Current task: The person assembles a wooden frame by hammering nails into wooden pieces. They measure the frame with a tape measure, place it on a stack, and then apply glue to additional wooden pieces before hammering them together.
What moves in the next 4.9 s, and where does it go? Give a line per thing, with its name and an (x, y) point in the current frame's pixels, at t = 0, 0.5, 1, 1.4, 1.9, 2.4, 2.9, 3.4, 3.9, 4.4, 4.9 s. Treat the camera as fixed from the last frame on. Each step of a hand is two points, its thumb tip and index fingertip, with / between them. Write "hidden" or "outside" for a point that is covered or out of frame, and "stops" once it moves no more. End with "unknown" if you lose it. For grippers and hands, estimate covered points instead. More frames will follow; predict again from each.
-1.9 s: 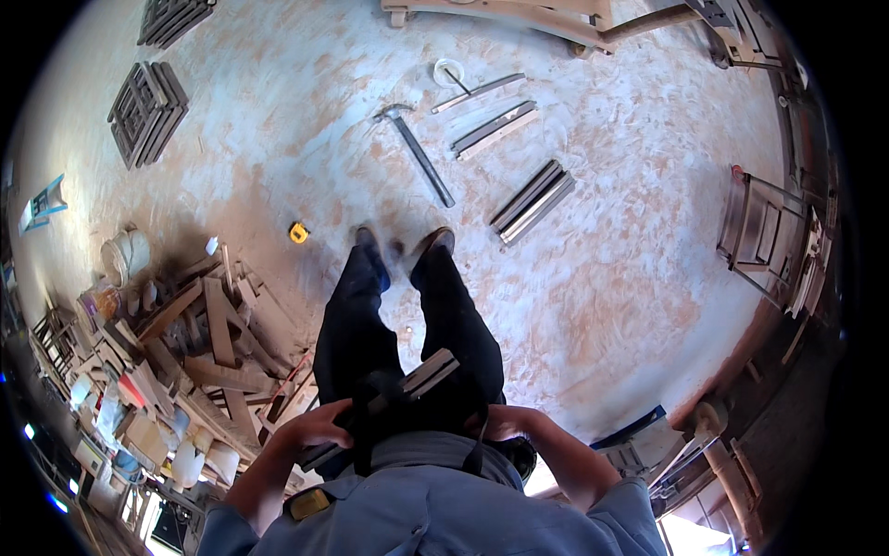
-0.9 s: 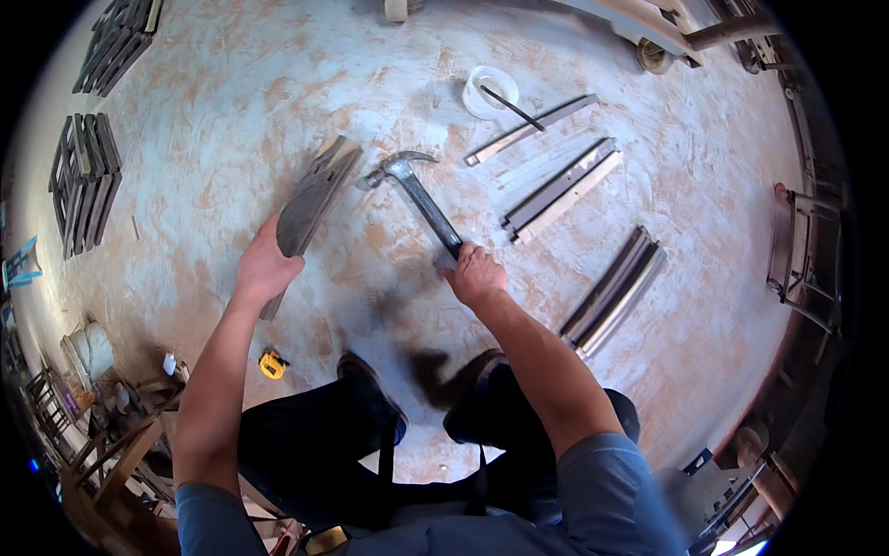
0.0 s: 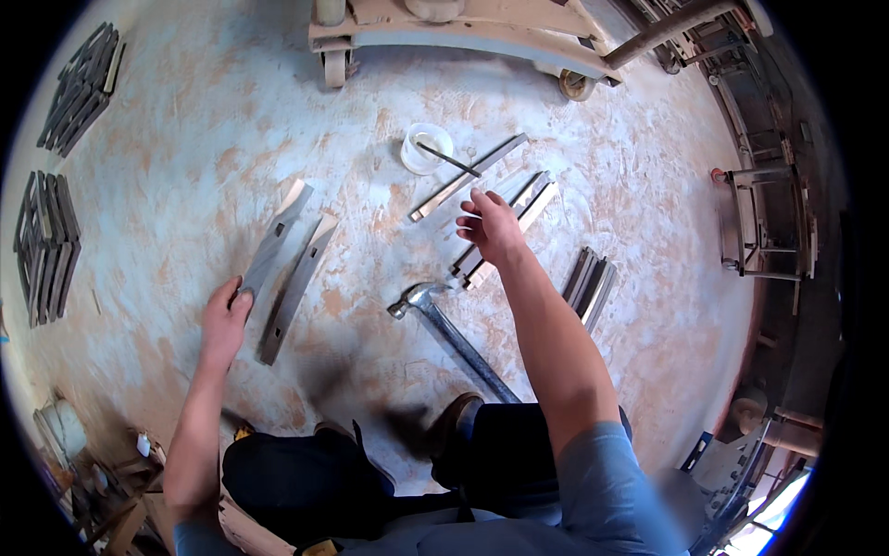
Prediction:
dark wooden rail with two mortises: (267, 257) (300, 302) (334, 307) (332, 297) (350, 265) (356, 265) (367, 262) (362, 262) (364, 274) (336, 261) (276, 243)
thin dark glue stick: (449, 158) (445, 146) (455, 147) (454, 148) (510, 132) (482, 174) (486, 177) (484, 191) (504, 179) (510, 193) (416, 348)
left hand: (244, 295)/(237, 278) (297, 356)/(306, 338) (327, 321)/(334, 318) (326, 316)/(331, 314) (348, 273)/(353, 276) (354, 274)/(359, 277) (366, 284)/(358, 282) (360, 289)/(344, 276) (356, 285)/(366, 281) (327, 267)/(338, 269) (256, 231)/(273, 236)
right hand: (475, 191)/(478, 194) (448, 143)/(448, 141) (467, 135)/(460, 141) (487, 132)/(475, 144) (555, 114)/(532, 124) (515, 148)/(506, 167) (512, 155)/(497, 172) (495, 170)/(485, 188) (543, 155)/(521, 169) (564, 164)/(540, 178) (443, 323)/(440, 330)

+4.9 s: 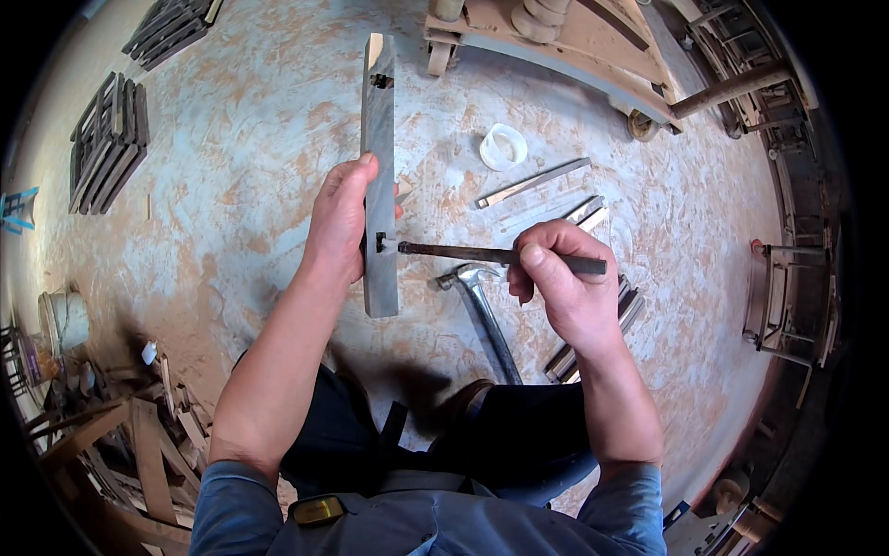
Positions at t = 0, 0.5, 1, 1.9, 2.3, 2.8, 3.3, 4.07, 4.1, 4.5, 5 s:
dark wooden rail with two mortises: (379, 174) (390, 171) (385, 163) (369, 167) (331, 175) (328, 218) (324, 227) stops
dark wooden rail with two mortises: (367, 230) (367, 230) (367, 230) (367, 230) (367, 230) (367, 230) (380, 237) (503, 227) (499, 229) (467, 207) (450, 197)
thin dark glue stick: (500, 256) (483, 265) (464, 268) (507, 227) (576, 212) (618, 213) (571, 183) (527, 159) (526, 159) (550, 157) (573, 169)
left hand: (369, 157)/(375, 169) (387, 167)/(381, 173) (400, 173)/(380, 171) (354, 152)/(378, 158) (338, 193)/(331, 187) (319, 235)/(308, 224) (341, 258)/(331, 248) (413, 291)/(403, 263) (415, 290)/(404, 263) (406, 251)/(402, 243) (433, 224)/(426, 222)
right hand: (520, 248)/(514, 258) (490, 264)/(491, 268) (464, 279)/(470, 271) (547, 209)/(534, 225) (626, 204)/(607, 212) (648, 212)/(631, 218) (528, 154)/(525, 152) (525, 156)/(526, 154) (525, 156)/(526, 154) (566, 151)/(562, 159) (593, 158)/(578, 170)

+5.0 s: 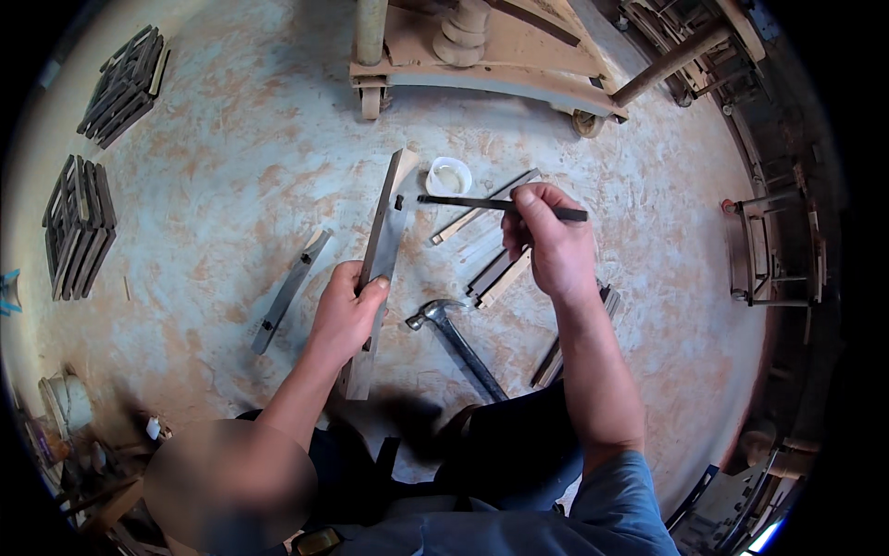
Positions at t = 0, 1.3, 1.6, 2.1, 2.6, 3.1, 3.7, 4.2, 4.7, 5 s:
dark wooden rail with two mortises: (376, 274) (387, 278) (384, 277) (359, 272) (324, 252) (325, 248) stops
thin dark glue stick: (503, 206) (492, 211) (503, 208) (499, 219) (437, 303) (414, 327) (410, 324) (419, 304) (432, 306) (416, 322)
left hand: (383, 280)/(377, 277) (387, 286)/(389, 279) (383, 283)/(384, 277) (350, 257)/(359, 261) (316, 230)/(323, 239) (336, 236)/(321, 236) (335, 235)/(317, 231) (317, 227)/(324, 229) (316, 227)/(310, 225) (329, 233)/(311, 225)
right hand: (521, 190)/(509, 204) (509, 199)/(496, 211) (527, 197)/(512, 205) (537, 203)/(518, 209) (449, 294)/(443, 301) (413, 337)/(415, 326) (407, 335)/(408, 321) (428, 300)/(420, 298) (436, 315)/(435, 306) (415, 336)/(414, 321)

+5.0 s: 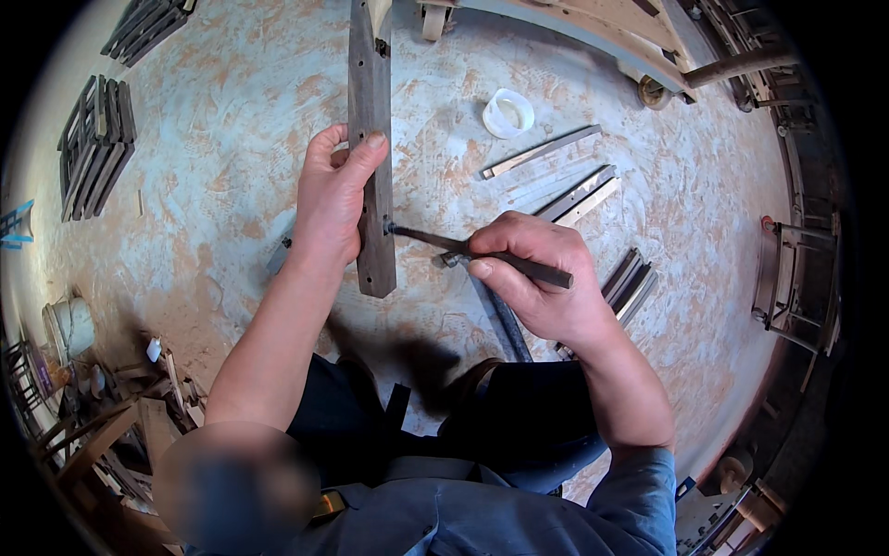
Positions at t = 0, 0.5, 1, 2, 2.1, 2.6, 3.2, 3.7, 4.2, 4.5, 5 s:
dark wooden rail with two mortises: (372, 143) (377, 150) (376, 148) (385, 140) (386, 141) (369, 150) (357, 236) (353, 235) (352, 234) (346, 248) (346, 248)
thin dark glue stick: (479, 252) (511, 237) (520, 243) (516, 247) (512, 248) (550, 205) (599, 144) (554, 125) (533, 131) stops
left hand: (381, 136)/(358, 129) (359, 128)/(374, 134) (352, 124)/(375, 137) (366, 129)/(371, 126) (367, 129)/(371, 125) (348, 124)/(376, 128) (356, 248)/(348, 234) (345, 262)/(334, 249) (340, 260)/(329, 233) (380, 207)/(372, 175) (394, 226)/(396, 204)
right hand: (476, 269)/(476, 250) (530, 233)/(514, 228) (537, 237)/(522, 236) (506, 249)/(498, 242) (500, 253)/(497, 245) (576, 194)/(553, 196) (621, 138)/(602, 140) (559, 117)/(551, 122) (541, 130)/(532, 138) (612, 169)/(603, 174) (591, 341)/(609, 344)

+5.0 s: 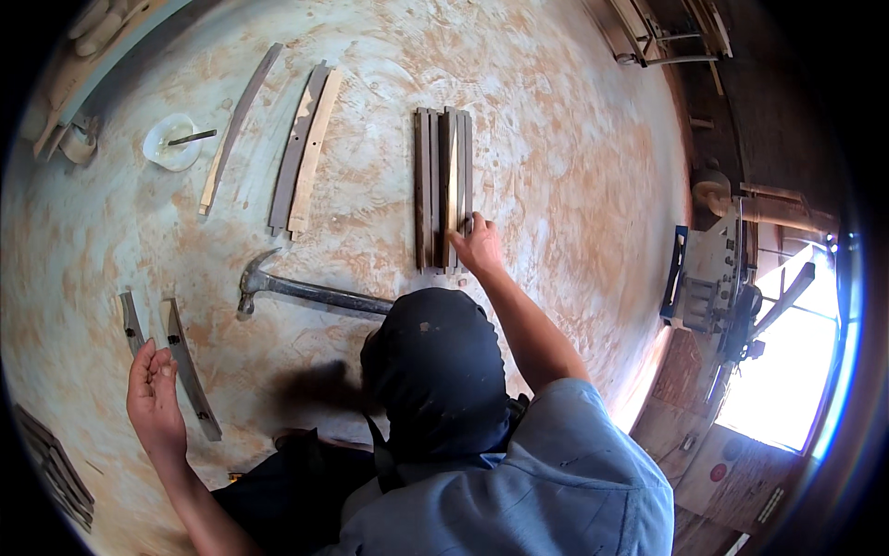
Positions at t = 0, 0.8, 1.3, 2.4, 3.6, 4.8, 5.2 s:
thin dark glue stick: (192, 138) (192, 138) (192, 138) (192, 138) (183, 127) (87, 272) (95, 290)
dark wooden slat with tenon ends: (461, 183) (418, 173) (401, 172) (102, 385) (89, 414) (69, 395) (70, 401)
small bunch of wooden slats: (447, 188) (410, 172) (244, 384) stops
left hand: (161, 366)/(152, 342) (160, 359)/(150, 337) (168, 364)/(156, 341) (98, 380)/(93, 355) (84, 431)/(76, 409) (54, 394)/(64, 378) (56, 399)/(65, 383)
right hand: (452, 232)/(476, 217) (392, 194)/(416, 197) (392, 187)/(399, 190) (240, 239)/(260, 237) (186, 115)/(187, 118) (98, 245)/(104, 243) (104, 274)/(107, 264)

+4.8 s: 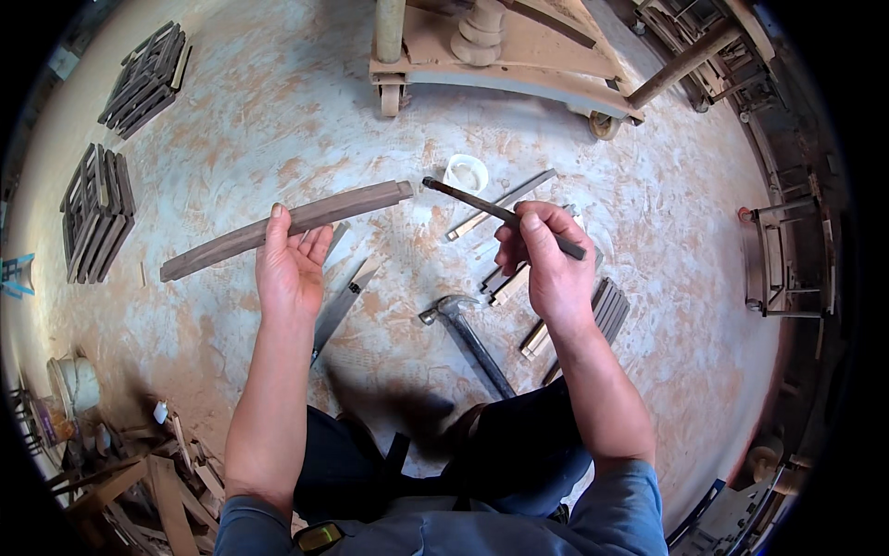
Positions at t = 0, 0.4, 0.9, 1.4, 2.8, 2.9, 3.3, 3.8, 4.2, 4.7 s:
thin dark glue stick: (503, 214) (484, 223) (488, 226) (499, 219) (517, 217) (524, 211) (511, 224) (509, 220) (510, 219) (497, 227)
dark wooden slat with tenon ends: (285, 224) (279, 227) (276, 227) (271, 227) (240, 259) (286, 230) (319, 253) (322, 256) (329, 252) (328, 251)
left hand: (278, 207)/(290, 211) (274, 210)/(286, 214) (291, 226)/(281, 206) (291, 242)/(272, 205) (308, 265)/(306, 249) (308, 251)/(308, 240) (313, 271)/(318, 245) (321, 277)/(325, 253) (335, 266)/(326, 238) (334, 263)/(325, 232)
right hand: (525, 214)/(510, 213) (500, 224)/(489, 219) (500, 230)/(490, 223) (516, 221)/(503, 216) (538, 208)/(524, 212) (551, 205)/(536, 204) (526, 234)/(516, 223) (516, 231)/(510, 222) (517, 231)/(512, 219) (500, 234)/(498, 226)

